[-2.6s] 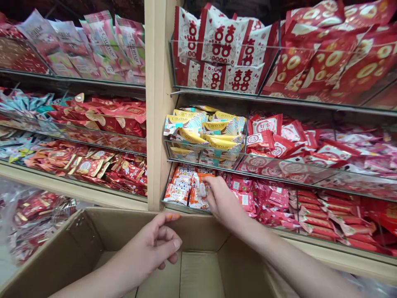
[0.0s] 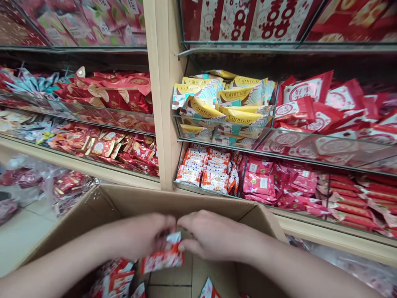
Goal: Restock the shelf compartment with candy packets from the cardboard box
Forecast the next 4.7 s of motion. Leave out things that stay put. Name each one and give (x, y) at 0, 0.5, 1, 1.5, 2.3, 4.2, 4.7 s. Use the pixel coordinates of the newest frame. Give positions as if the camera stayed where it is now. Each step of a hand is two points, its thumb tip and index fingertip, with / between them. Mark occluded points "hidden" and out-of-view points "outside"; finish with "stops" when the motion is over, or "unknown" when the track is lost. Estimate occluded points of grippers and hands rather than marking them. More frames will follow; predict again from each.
orange and white candy packet: (163, 257) (182, 203) (182, 196) (180, 192) (216, 160) hidden hidden
left hand: (169, 253)/(169, 252) (185, 200)/(182, 186) (174, 184)/(175, 173) (179, 192)/(175, 173) (177, 206)/(185, 195) unknown
right hand: (180, 249)/(180, 239) (190, 194)/(197, 199) (198, 204)/(193, 211) (190, 199)/(189, 184) (230, 164)/(222, 162) unknown

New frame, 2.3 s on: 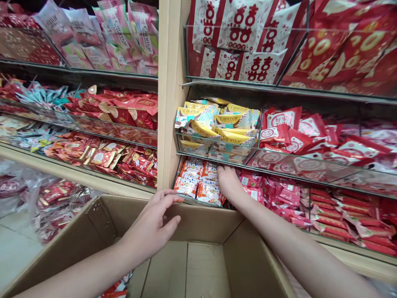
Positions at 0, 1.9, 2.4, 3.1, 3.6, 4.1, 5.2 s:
orange and white candy packet: hidden hidden outside (190, 234) (208, 172) (210, 173) hidden
orange and white candy packet: hidden hidden outside (150, 279) (156, 265) (159, 282) (181, 222)

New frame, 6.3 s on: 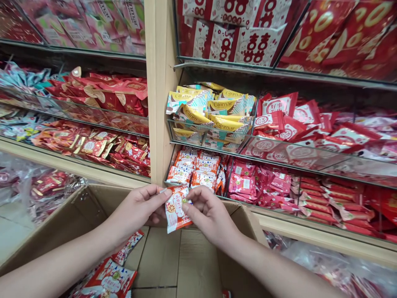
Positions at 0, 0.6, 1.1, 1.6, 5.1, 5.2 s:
orange and white candy packet: (177, 209) (230, 172) (220, 178) (219, 178) hidden hidden
left hand: (176, 192)/(166, 204) (181, 207)/(178, 205) (185, 233)/(185, 235) (186, 237)/(186, 242) outside/(169, 270) (154, 296)/(175, 254)
right hand: (184, 207)/(188, 202) (229, 176)/(230, 167) (229, 168)/(227, 171) (225, 167)/(225, 172) outside (179, 277)/(176, 272)

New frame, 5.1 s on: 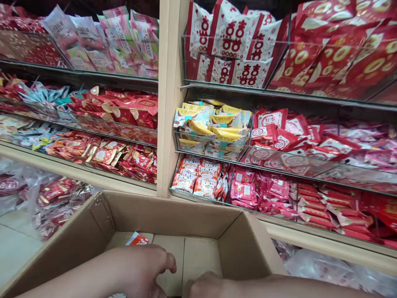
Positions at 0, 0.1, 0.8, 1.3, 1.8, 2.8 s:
orange and white candy packet: hidden (174, 271) (186, 229) (189, 239) (198, 164) (194, 159)
left hand: outside/(177, 272) (166, 292)/(183, 256) (192, 214)/(188, 208) (192, 232)/(189, 224) (190, 245)/(196, 240) (183, 272)/(192, 267)
right hand: outside (186, 279)/(183, 275) (189, 226)/(188, 218) (193, 222)/(197, 221) (209, 174)/(203, 169) (197, 154)/(194, 153)

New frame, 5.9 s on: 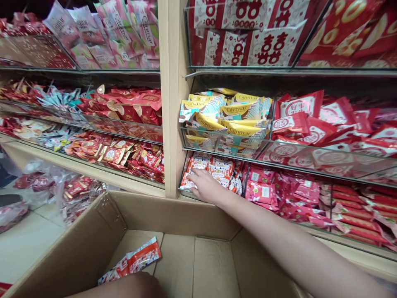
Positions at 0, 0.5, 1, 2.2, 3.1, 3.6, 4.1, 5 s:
orange and white candy packet: hidden hidden hidden (213, 208) (203, 163) (204, 158) hidden hidden
orange and white candy packet: hidden hidden hidden (171, 239) (182, 261) (182, 271) (182, 271) (194, 221)
orange and white candy packet: hidden hidden hidden hidden (168, 267) (167, 279) (168, 278) (170, 236)
right hand: (193, 188)/(187, 179) (193, 189)/(187, 180) (192, 188)/(187, 180) (212, 193)/(210, 195) (208, 175)/(203, 169) (205, 154)/(202, 155) (202, 151)/(201, 147) (193, 231)/(194, 211)

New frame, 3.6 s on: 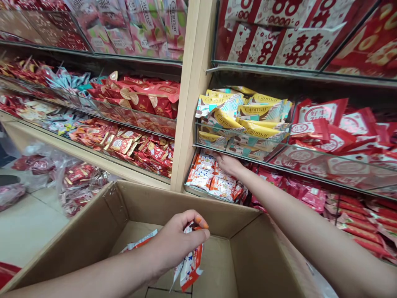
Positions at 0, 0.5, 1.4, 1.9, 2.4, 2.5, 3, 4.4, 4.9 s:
orange and white candy packet: (192, 264) (192, 264) (207, 216) (215, 211) (207, 208) (208, 214) (215, 166) hidden hidden
orange and white candy packet: (177, 271) (178, 270) (184, 228) (180, 238) (181, 211) (183, 212) (180, 202) (183, 218) (198, 201)
left hand: (213, 232)/(206, 231) (213, 234)/(206, 231) (204, 193)/(199, 181) (206, 196)/(204, 199) (211, 215)/(205, 194) (210, 216)/(205, 198) (197, 204)/(195, 187) (184, 179)/(187, 185) (196, 188)/(191, 191)
right hand: (214, 152)/(209, 152) (211, 148)/(209, 144) (208, 225)/(205, 206) (224, 224)/(214, 212) (225, 214)/(221, 193) (219, 220)/(220, 204) (223, 167)/(228, 170) (184, 250)/(185, 211) (207, 208)/(202, 202)

